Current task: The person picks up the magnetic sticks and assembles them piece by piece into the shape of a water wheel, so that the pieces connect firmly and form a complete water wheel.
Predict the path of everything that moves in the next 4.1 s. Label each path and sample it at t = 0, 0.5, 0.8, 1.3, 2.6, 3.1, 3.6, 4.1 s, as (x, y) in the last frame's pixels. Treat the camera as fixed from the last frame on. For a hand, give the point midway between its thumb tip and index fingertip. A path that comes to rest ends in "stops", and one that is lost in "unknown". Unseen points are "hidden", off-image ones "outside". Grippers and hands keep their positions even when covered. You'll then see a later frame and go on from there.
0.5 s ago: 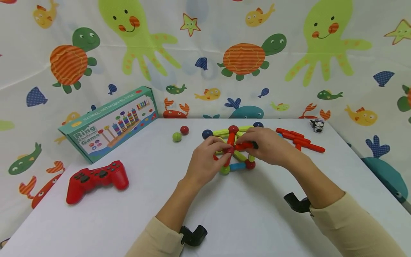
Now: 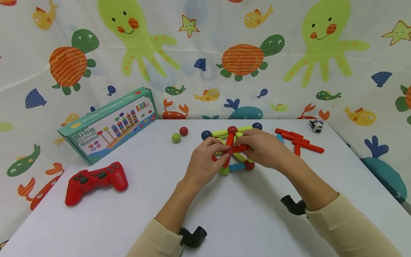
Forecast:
light blue magnetic stick: (280, 138) hidden hidden hidden (279, 136) (276, 135) (267, 139) (259, 142)
left hand: (226, 152) (227, 152) (227, 152) (225, 151) (212, 143) (214, 145) stops
right hand: (236, 153) (248, 150) (246, 150) (243, 151) (274, 138) (273, 132) (264, 133) (255, 137)

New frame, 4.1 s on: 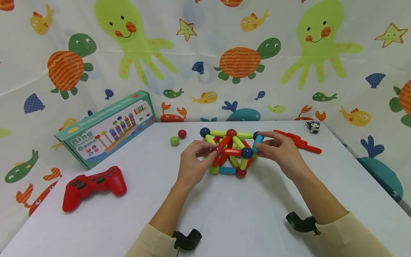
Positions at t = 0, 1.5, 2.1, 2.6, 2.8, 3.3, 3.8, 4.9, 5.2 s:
left hand: (213, 149) (213, 149) (213, 149) (214, 149) (214, 149) (213, 149) (210, 154) (206, 153) (193, 137)
right hand: (254, 138) (250, 138) (257, 132) (253, 135) (255, 134) (254, 136) (253, 136) (258, 132) (262, 132)

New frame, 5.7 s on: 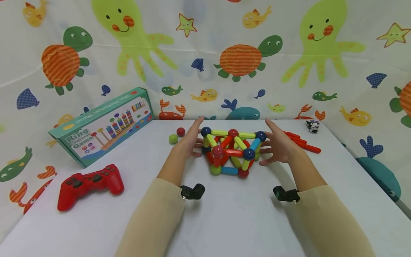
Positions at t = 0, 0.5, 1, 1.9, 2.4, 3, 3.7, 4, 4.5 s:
red magnetic stick: (234, 153) (234, 152) (233, 154) (232, 163) (233, 171) (234, 180) (234, 183) (233, 182) (231, 179)
light blue magnetic stick: (255, 145) (255, 145) (255, 145) (255, 150) (256, 157) (257, 165) stops
left hand: (199, 125) (205, 126) (206, 128) (204, 129) (204, 131) (203, 137) stops
right hand: (258, 126) (248, 127) (246, 128) (245, 126) (246, 129) (246, 135) stops

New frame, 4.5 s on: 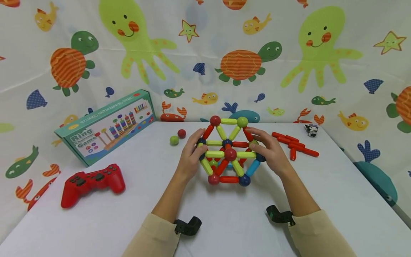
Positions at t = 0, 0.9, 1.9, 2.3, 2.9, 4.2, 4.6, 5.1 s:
left hand: (202, 137) (201, 137) (198, 134) (201, 135) (201, 135) (201, 134) (201, 135) (194, 134)
right hand: (245, 137) (246, 135) (246, 134) (248, 133) (248, 136) (247, 137) (247, 136) (254, 136)

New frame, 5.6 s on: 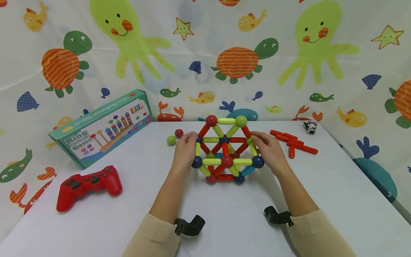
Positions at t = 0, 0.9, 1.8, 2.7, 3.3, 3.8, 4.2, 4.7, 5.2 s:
red magnetic stick: (292, 152) (292, 152) (292, 152) (292, 152) (291, 151) (285, 145) (232, 134) (220, 150) (220, 150)
left hand: (191, 133) (192, 131) (192, 127) (193, 129) (182, 130) (191, 137) stops
right hand: (249, 135) (247, 133) (248, 130) (249, 131) (285, 141) (278, 139) (230, 132) (214, 147) (241, 136)

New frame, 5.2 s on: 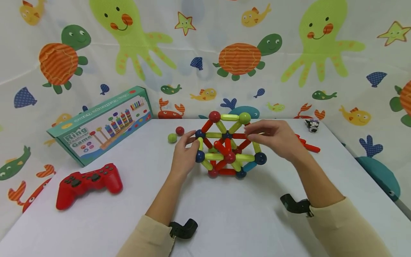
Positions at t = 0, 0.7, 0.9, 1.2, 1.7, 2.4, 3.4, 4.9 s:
red magnetic stick: (312, 148) (310, 147) (307, 148) (298, 149) (279, 143) (239, 145) stops
red magnetic stick: (297, 144) (297, 144) (293, 144) (285, 147) stops
green magnetic ball: (172, 138) (172, 138) (172, 138) (172, 138) (172, 138) (172, 138) (172, 138) (249, 134)
left hand: (193, 135) (193, 135) (193, 135) (193, 135) (193, 135) (193, 135) (160, 130) (247, 134)
right hand: (244, 134) (302, 144) (300, 150) (291, 154) (276, 140) (238, 138) (237, 147) (237, 146)

